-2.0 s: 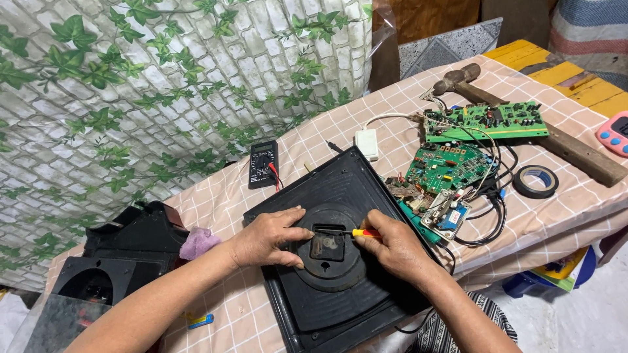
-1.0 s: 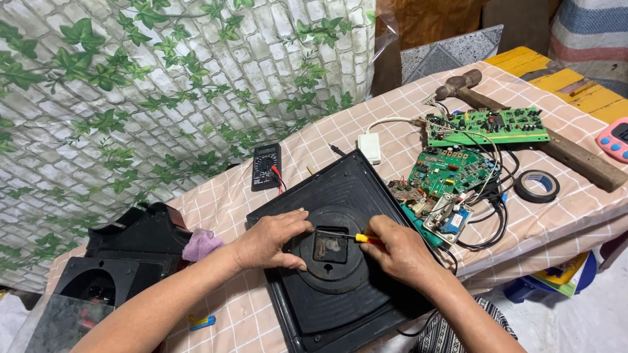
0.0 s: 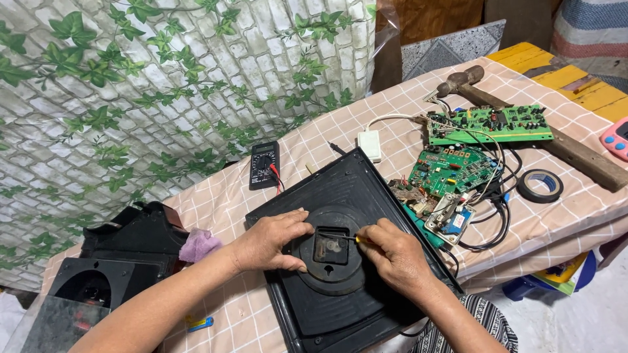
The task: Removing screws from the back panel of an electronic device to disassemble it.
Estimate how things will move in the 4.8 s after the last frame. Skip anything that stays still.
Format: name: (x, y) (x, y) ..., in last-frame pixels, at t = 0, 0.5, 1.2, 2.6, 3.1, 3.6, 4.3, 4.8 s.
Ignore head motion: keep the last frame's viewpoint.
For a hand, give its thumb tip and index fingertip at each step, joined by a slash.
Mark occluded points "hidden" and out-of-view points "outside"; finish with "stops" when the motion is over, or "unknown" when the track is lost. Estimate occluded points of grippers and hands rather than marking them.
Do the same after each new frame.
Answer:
right hand: (361, 243)/(358, 239) (362, 231)/(358, 226) (365, 238)/(362, 230) (364, 239)/(361, 236) (365, 241)/(364, 236) (367, 247)/(372, 239) stops

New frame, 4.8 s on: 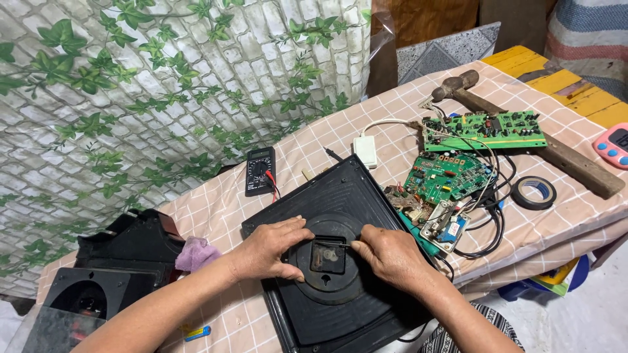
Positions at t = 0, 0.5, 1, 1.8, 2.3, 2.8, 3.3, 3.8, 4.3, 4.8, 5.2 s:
left hand: (303, 282)/(311, 235) (303, 281)/(311, 236) (303, 282)/(311, 236) (310, 283)/(316, 234) (337, 259)/(336, 242) (355, 258)/(357, 245) (353, 261)/(349, 238) (318, 270)/(308, 234) stops
right hand: (353, 245)/(371, 246) (357, 257)/(364, 248) (356, 256)/(363, 249) (352, 246)/(359, 239) (356, 224)/(365, 234) (358, 225)/(372, 236) (367, 257)/(366, 250) (361, 257)/(364, 251) (361, 257)/(371, 251) (356, 252)/(373, 252) (358, 261)/(365, 241)

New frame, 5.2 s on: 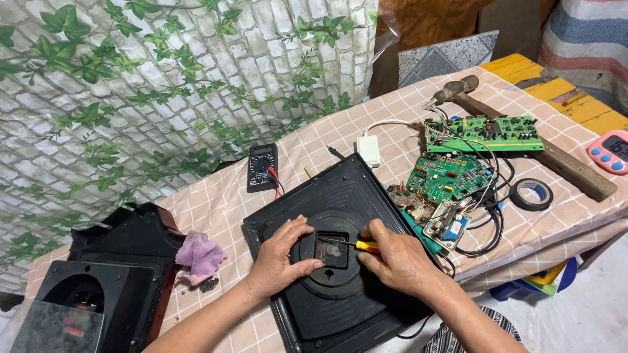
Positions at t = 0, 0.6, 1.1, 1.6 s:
right hand: (361, 257)/(368, 237) (360, 248)/(374, 243) (354, 238)/(377, 247) (358, 259)/(366, 253)

